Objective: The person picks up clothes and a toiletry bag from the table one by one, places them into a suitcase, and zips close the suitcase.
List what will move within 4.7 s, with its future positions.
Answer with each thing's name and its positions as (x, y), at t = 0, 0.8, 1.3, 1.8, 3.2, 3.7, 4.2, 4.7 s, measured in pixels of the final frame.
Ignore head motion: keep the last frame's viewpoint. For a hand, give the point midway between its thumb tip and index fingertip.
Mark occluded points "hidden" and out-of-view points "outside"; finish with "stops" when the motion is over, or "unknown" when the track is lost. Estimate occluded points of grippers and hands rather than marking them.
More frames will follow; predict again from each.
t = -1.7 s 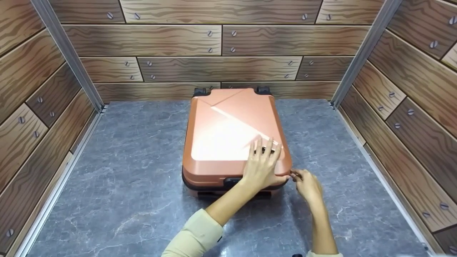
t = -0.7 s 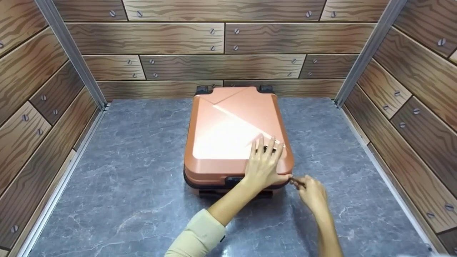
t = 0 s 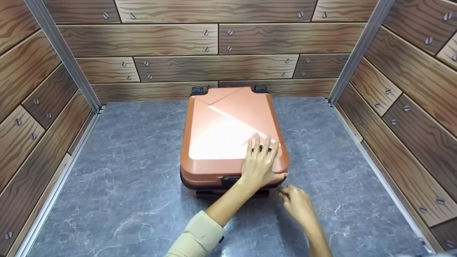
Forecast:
rose-gold hard-shell suitcase: (233, 138) (233, 138) (233, 139) (233, 139) (233, 139) (232, 138) (232, 131) (232, 129)
left hand: (287, 162) (250, 162) (250, 161) (250, 162) (249, 161) (249, 160) (249, 150) (249, 152)
right hand: (284, 195) (282, 197) (271, 199) (252, 200) (259, 168) (259, 166) (258, 156) (258, 155)

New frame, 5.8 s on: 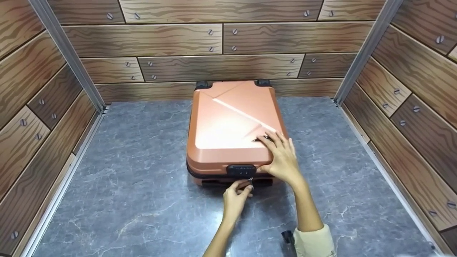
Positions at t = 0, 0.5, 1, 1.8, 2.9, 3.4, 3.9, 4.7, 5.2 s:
left hand: (256, 184) (262, 184) (256, 186) (253, 186) (221, 185) (210, 183) (205, 182) (206, 185) (196, 161)

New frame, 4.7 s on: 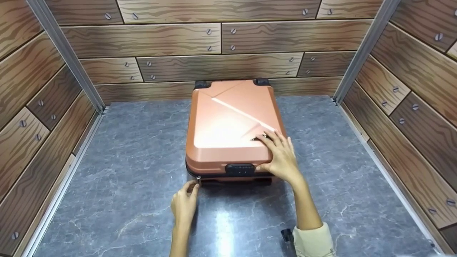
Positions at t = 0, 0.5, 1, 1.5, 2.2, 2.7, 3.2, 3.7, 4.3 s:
left hand: (205, 184) (195, 160) (228, 144) (228, 145) (254, 151) (251, 151) (215, 119) (213, 121) (218, 131)

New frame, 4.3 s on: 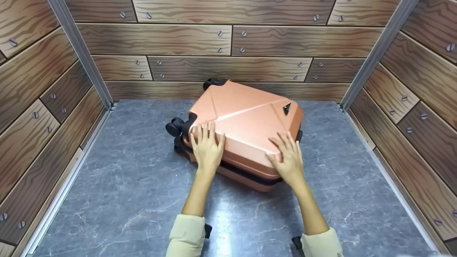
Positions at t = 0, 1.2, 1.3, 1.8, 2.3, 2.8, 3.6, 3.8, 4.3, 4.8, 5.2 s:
left hand: (225, 131) (233, 143) (233, 143) (233, 143) (233, 143) (272, 149) (280, 147) stops
right hand: (273, 149) (293, 135) (295, 136) (304, 161) (301, 169) (300, 171) (302, 172) (301, 173) (299, 176) (297, 177) (294, 178)

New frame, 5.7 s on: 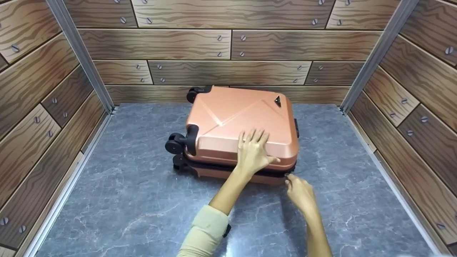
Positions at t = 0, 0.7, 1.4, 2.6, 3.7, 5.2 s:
left hand: (279, 150) (281, 151) (276, 152) (267, 152) (264, 183) (270, 183)
right hand: (291, 184) (267, 185) (277, 183) (271, 145) unknown

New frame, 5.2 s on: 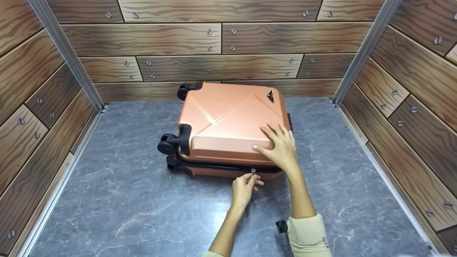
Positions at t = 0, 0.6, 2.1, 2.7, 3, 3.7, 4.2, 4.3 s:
left hand: (264, 178) (263, 178) (244, 177) (235, 176) (232, 175) (221, 175) (209, 173) (207, 173)

